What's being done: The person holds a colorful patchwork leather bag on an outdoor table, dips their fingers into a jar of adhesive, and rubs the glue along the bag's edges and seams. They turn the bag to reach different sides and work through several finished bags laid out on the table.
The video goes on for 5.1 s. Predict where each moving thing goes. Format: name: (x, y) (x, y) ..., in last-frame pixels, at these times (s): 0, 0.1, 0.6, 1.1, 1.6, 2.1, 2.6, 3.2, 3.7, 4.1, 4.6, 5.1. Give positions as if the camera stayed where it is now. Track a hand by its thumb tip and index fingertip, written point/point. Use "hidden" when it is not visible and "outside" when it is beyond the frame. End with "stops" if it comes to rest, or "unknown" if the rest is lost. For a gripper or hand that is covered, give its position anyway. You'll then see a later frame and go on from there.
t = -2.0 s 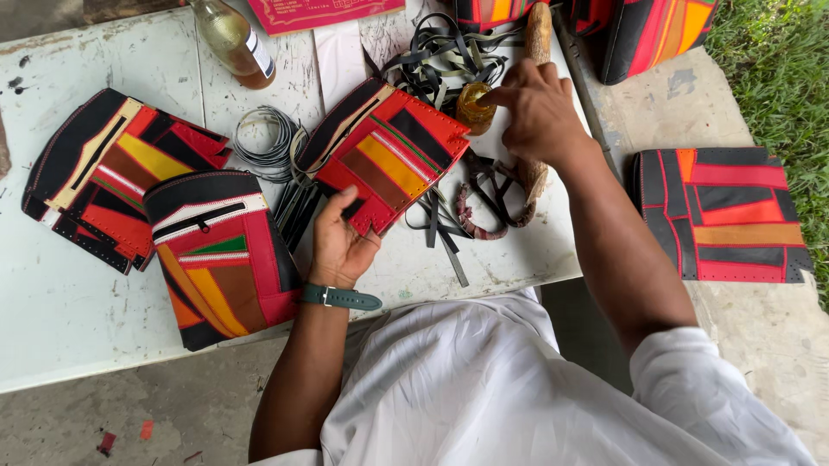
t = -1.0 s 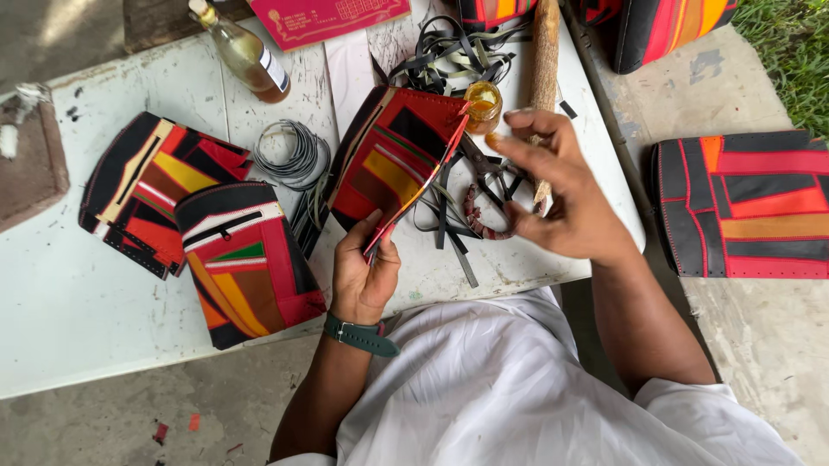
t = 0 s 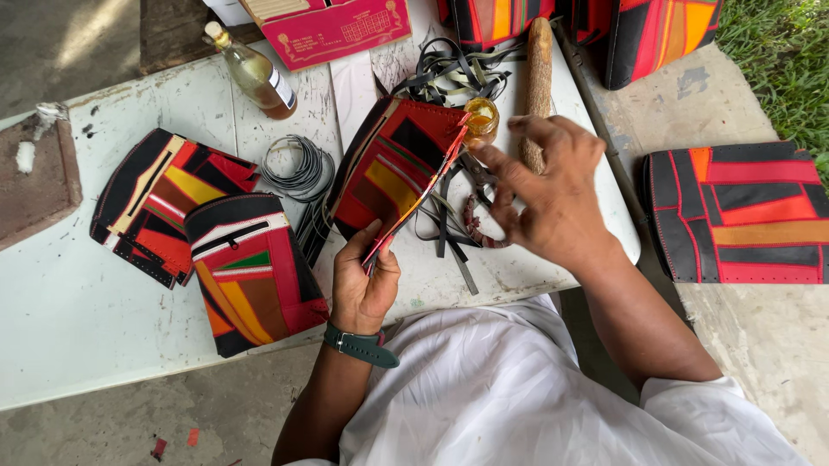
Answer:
red patchwork leather bag with cream zipper trim and thin green stripe: (395, 168) (397, 167) (398, 168) (384, 174) (380, 164) (390, 160) (379, 153) (369, 132) (376, 130) (378, 140) (384, 159) (380, 154)
left hand: (367, 225)/(374, 221) (370, 227)/(375, 224) (369, 227)/(375, 224) (368, 209)/(374, 190) (375, 208)/(377, 199) (375, 210)/(380, 205) (367, 208)/(367, 189) (363, 190)/(357, 163) (376, 182)/(372, 160) (336, 177)/(368, 158) (394, 196)/(391, 182) (376, 193)/(372, 179)
right hand: (506, 190)/(478, 150) (505, 201)/(468, 164) (485, 217)/(457, 160) (495, 151)/(480, 113) (518, 157)/(500, 119) (475, 212)/(444, 146) (474, 206)/(448, 172) (487, 126)/(485, 95) (452, 259)/(411, 227) (504, 117)/(497, 82) (471, 119)/(469, 88) (460, 302)/(409, 227)

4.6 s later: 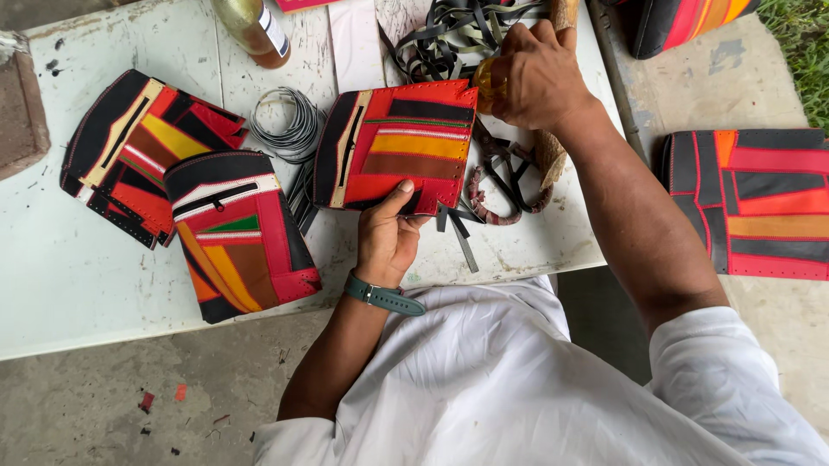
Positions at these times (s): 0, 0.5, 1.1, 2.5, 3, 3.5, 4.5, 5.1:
red patchwork leather bag with cream zipper trim and thin green stripe: (398, 146) (395, 143) (388, 143) (380, 150) (384, 132) (393, 136) (393, 143) (394, 144)
left hand: (407, 184)/(403, 170) (389, 182)/(385, 167) (376, 186)/(371, 171) (369, 192)/(368, 174) (363, 185)/(362, 162) (368, 184)/(373, 168) (357, 189)/(368, 177) (353, 193)/(359, 186)
right hand: (487, 110)/(487, 78) (470, 297)/(427, 226) (460, 214)/(448, 123) (502, 112)/(487, 72) (499, 166)/(486, 108) (462, 220)/(422, 181) (462, 209)/(429, 157) (485, 186)/(472, 105)

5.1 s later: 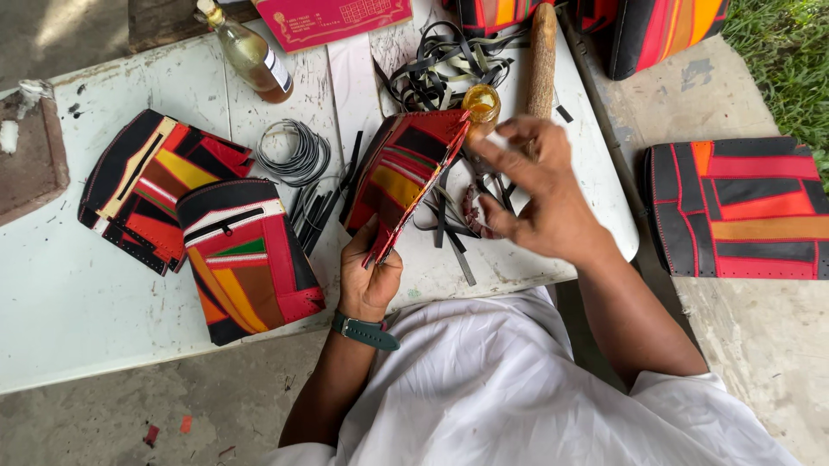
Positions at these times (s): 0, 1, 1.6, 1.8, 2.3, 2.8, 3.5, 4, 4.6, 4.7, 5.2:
red patchwork leather bag with cream zipper trim and thin green stripe: (404, 175) (402, 167) (401, 166) (404, 165) (404, 167) (404, 168) (390, 157) (390, 159) (385, 169) (379, 172) (374, 185)
left hand: (369, 220)/(374, 213) (370, 214)/(378, 202) (375, 206)/(382, 193) (380, 208)/(383, 194) (381, 212)/(382, 197) (382, 207)/(384, 194) (379, 203)/(375, 185) (379, 204)/(379, 189) (360, 224)/(362, 205) (364, 212)/(365, 201) (378, 229)/(364, 201)
right hand: (488, 208)/(474, 142) (476, 213)/(445, 176) (454, 236)/(415, 202) (454, 270)/(404, 239) (465, 272)/(418, 250) (478, 233)/(456, 204) (477, 163)/(479, 121) (454, 289)/(421, 219) (505, 151)/(492, 92) (508, 139)/(493, 83) (483, 130)/(474, 95)

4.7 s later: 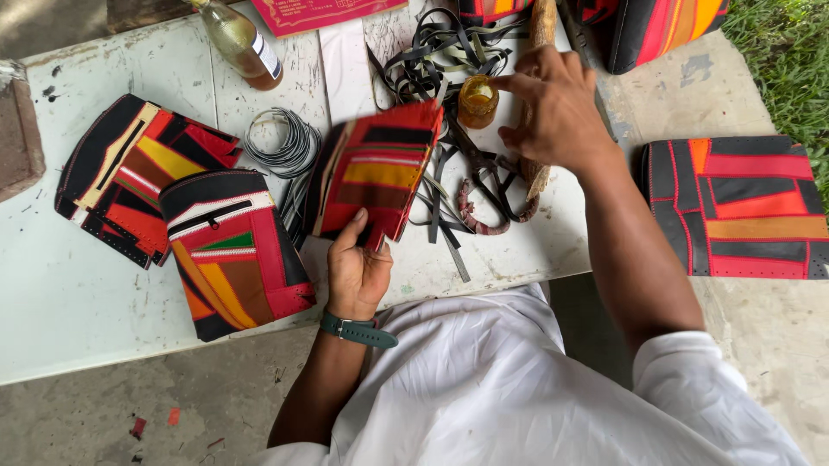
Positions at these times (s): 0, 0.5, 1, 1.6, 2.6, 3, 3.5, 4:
red patchwork leather bag with cream zipper trim and thin green stripe: (377, 170) (372, 183) (361, 156) (356, 143) (332, 140) (317, 136) (314, 134) (307, 133)
left hand: (362, 210)/(363, 198) (376, 228)/(361, 199) (377, 227)/(357, 200) (373, 228)/(347, 202) (358, 221)/(328, 191) (347, 214)/(317, 186) (349, 212)/(319, 182) (350, 206)/(314, 177)
right hand: (506, 141)/(493, 84) (482, 130)/(473, 94) (519, 220)/(497, 140) (521, 209)/(493, 152) (493, 225)/(453, 184) (480, 245)/(425, 227) (467, 261)/(423, 250) (470, 240)/(422, 223)

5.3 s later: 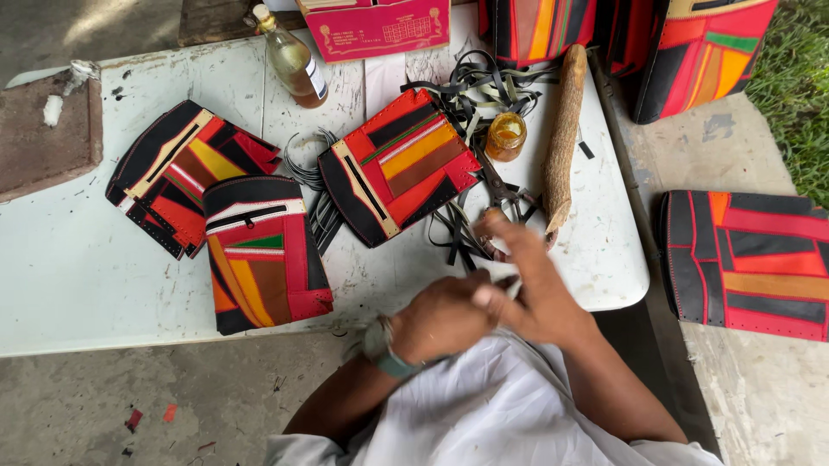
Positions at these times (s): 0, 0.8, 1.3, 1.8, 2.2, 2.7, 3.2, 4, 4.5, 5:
red patchwork leather bag with cream zipper trim and thin green stripe: (398, 164) (398, 164) (398, 164) (392, 170) (390, 172) (371, 168) (382, 177) (403, 162) (396, 161) (380, 156)
left hand: (495, 311)/(503, 291) (504, 379)/(511, 346) (344, 235)/(302, 211) (336, 216)/(327, 191) (336, 209)/(347, 195) (367, 224)/(348, 189) (362, 224)/(346, 190) (361, 227)/(360, 217) (357, 228)/(354, 212) (350, 227)/(345, 204)
right hand: (477, 295)/(490, 223) (482, 345)/(471, 243) (528, 156)/(502, 121) (534, 143)/(492, 129) (546, 164)/(512, 140) (529, 173)/(517, 131) (516, 166)/(508, 127) (518, 184)/(530, 97) (503, 198)/(483, 164) (519, 175)/(515, 124)

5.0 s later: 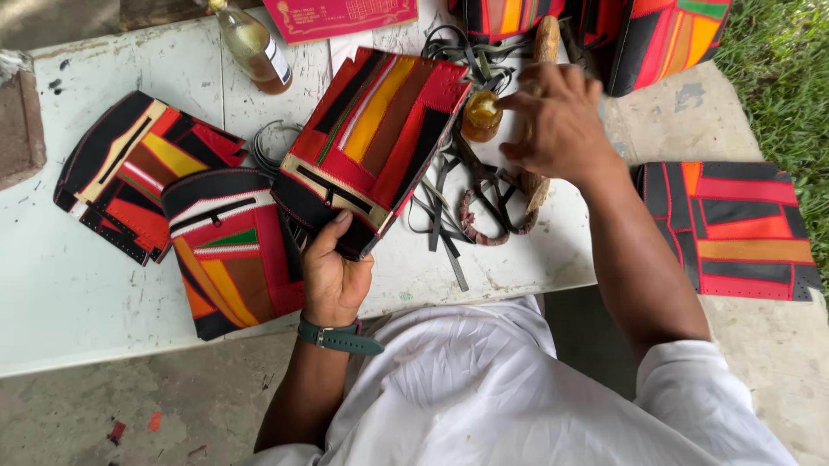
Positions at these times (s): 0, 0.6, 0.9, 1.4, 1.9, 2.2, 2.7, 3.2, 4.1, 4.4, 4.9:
red patchwork leather bag with cream zipper trim and thin green stripe: (370, 145) (373, 146) (393, 142) (403, 138) (395, 130) (357, 128) (373, 125) (366, 133) (376, 135) (376, 132) (384, 129)
left hand: (343, 218)/(336, 196) (346, 207)/(341, 189) (356, 203)/(355, 192) (364, 204)/(360, 184) (366, 191)/(362, 172) (337, 195)/(330, 172) (356, 181)/(355, 174) (350, 189)/(344, 172) (354, 195)/(346, 172) (350, 195)/(344, 173) (351, 196)/(348, 181)
right hand: (506, 157)/(501, 107) (504, 148)/(495, 116) (549, 210)/(539, 117) (485, 247)/(457, 159) (459, 260)/(428, 219) (486, 136)/(484, 104) (450, 192)/(452, 103) (475, 184)/(459, 145) (471, 211)/(444, 145) (471, 183)/(439, 124) (496, 166)/(477, 134)

